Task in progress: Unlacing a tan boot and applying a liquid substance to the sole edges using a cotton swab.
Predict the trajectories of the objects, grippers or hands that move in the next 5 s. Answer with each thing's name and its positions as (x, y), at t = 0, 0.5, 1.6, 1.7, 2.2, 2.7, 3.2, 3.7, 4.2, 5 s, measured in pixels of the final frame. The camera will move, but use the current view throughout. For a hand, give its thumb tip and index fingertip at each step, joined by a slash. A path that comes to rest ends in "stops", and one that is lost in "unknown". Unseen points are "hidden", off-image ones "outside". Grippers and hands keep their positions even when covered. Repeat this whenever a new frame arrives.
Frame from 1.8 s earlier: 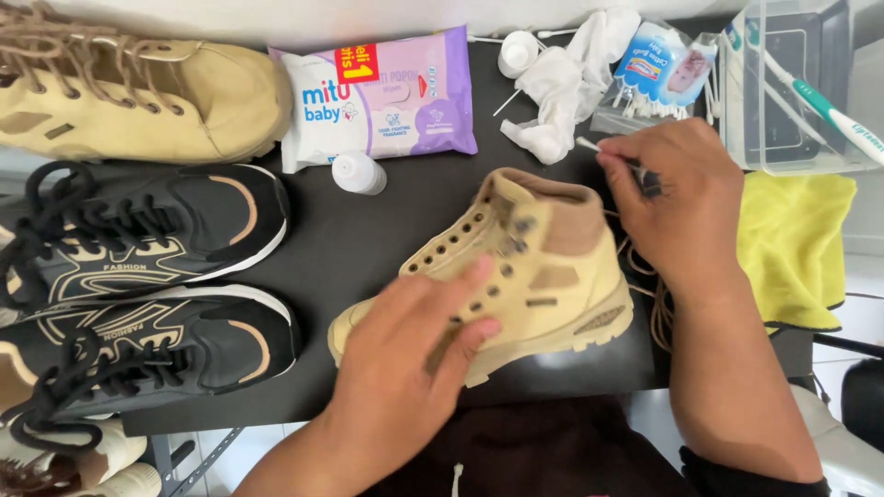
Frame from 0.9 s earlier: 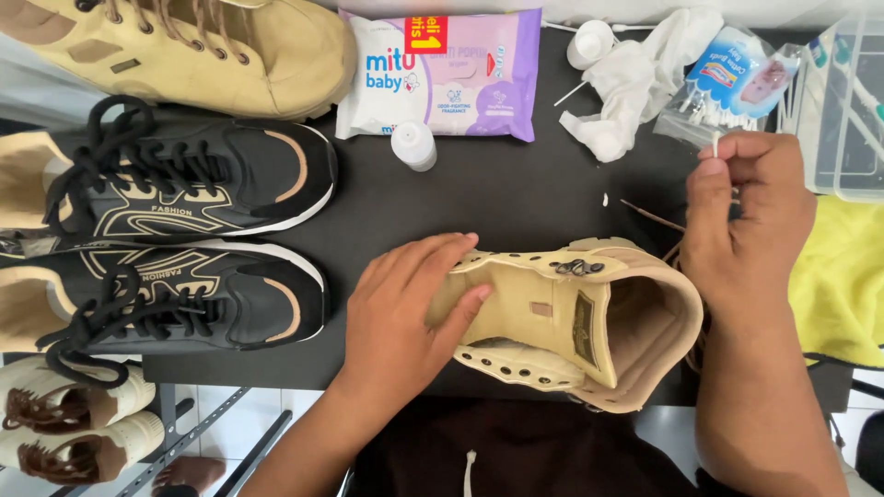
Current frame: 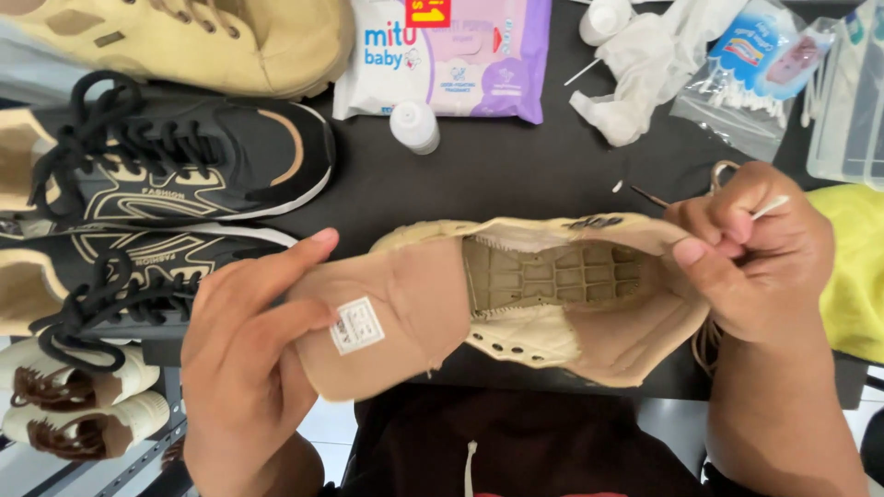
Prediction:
unlaced tan boot: (532, 297) (522, 281) (529, 292) (525, 293) (527, 300) stops
white cotton swab: (760, 213) (757, 207) (734, 219) (735, 218) (655, 195) (566, 168) (549, 175) (534, 189) (528, 199) (527, 189)
small white bottle: (414, 127) (414, 127) (414, 127) (414, 125) (459, 151) (480, 152) (472, 142) (458, 143) (454, 145) (442, 142)
left hand: (295, 308)/(323, 314) (420, 310)/(394, 229) (438, 156)/(387, 75) (427, 152)/(399, 96) (461, 175)/(432, 116) (480, 160)/(471, 112) (456, 151)/(469, 110) (434, 135)/(456, 122) (461, 143)/(459, 125) (435, 131)/(448, 118)
right hand: (685, 235)/(736, 247) (689, 229)/(737, 238) (683, 256)/(719, 249) (688, 260)/(717, 246) (831, 178)/(786, 155) (593, 168)/(581, 179) (562, 180)/(551, 182) (548, 194)/(539, 200) (545, 194)/(529, 197) (537, 190)/(528, 189)

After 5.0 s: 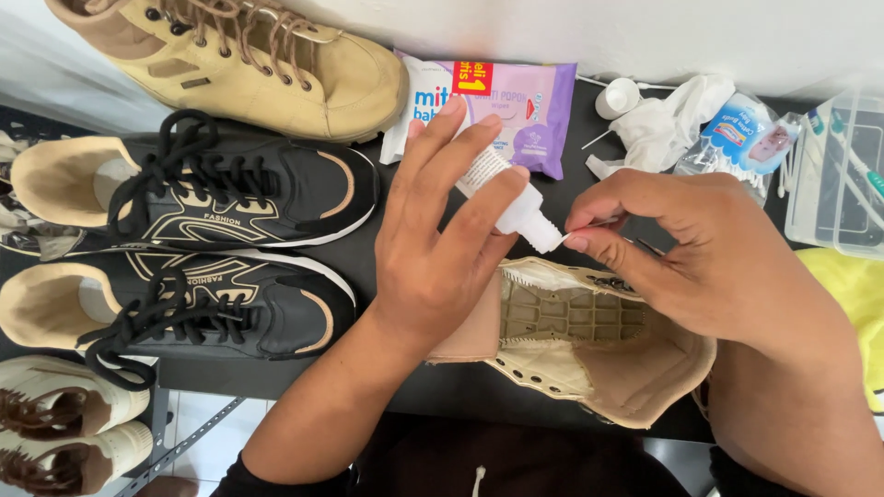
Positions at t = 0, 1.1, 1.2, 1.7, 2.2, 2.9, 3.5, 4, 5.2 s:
unlaced tan boot: (561, 331) (561, 331) (561, 331) (559, 334) (548, 326) (549, 327) (549, 326) (552, 338) (546, 343)
white cotton swab: (570, 236) (699, 214) (714, 211) (623, 328) (575, 265) hidden hidden (589, 285) hidden
small white bottle: (503, 193) (479, 194) stops
left hand: (501, 184)/(519, 175) (490, 215)/(476, 171) (491, 222)/(463, 162) (553, 266)/(557, 266) (576, 241)/(547, 269) (564, 238)/(557, 257) (565, 241)/(550, 260) (569, 260)/(551, 273) (548, 265)/(549, 274)
right hand: (580, 238)/(571, 236) (701, 208)/(683, 201) (726, 215)/(697, 205) (638, 329)/(635, 322) (581, 263)/(606, 281) (573, 252)/(605, 279) (579, 247)/(600, 266) (606, 280)/(602, 289) (579, 259)/(612, 263)

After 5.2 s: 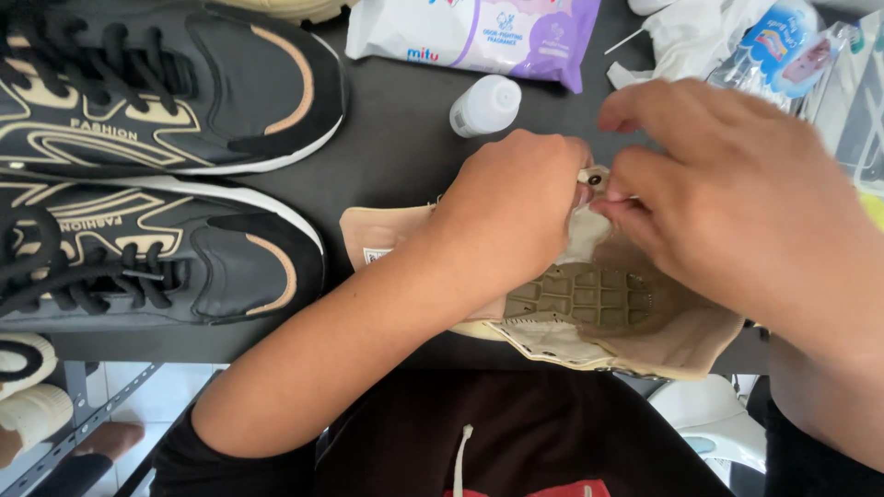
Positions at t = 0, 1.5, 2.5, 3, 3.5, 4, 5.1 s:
white cotton swab: hidden (621, 214) hidden hidden (630, 207) (631, 198) hidden
left hand: (561, 197)/(562, 207) (504, 212)/(537, 218) (499, 219)/(538, 212) (500, 222)/(541, 210) (497, 226)/(539, 216) (499, 224)/(540, 210) (499, 227)/(544, 201)
right hand: (607, 190)/(647, 195) (654, 184)/(671, 211) (628, 183)/(654, 232) (617, 204)/(641, 240) (643, 179)/(683, 199) (644, 153)/(684, 198) (618, 167)/(645, 187)

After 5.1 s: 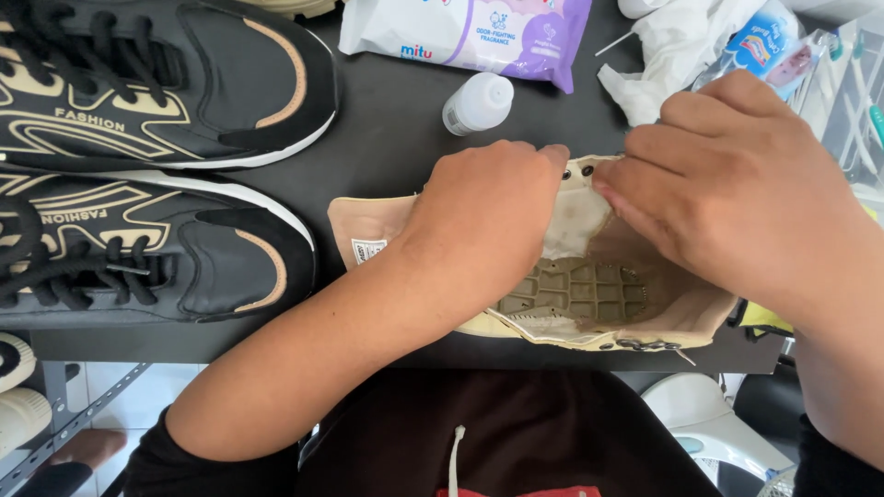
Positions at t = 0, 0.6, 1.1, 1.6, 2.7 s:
unlaced tan boot: (548, 268) (549, 267) (551, 269) (571, 315) (648, 282)
white cotton swab: hidden hidden hidden (829, 116) (711, 38)
left hand: (491, 222)/(535, 196) (491, 218)/(539, 193) (495, 222)/(540, 195) (564, 235)/(559, 221) (612, 234)/(602, 231)
right hand: (608, 161)/(635, 181) (615, 182)/(631, 185) (606, 174)/(630, 190) (854, 113)/(802, 123) (771, 317)/(766, 233)

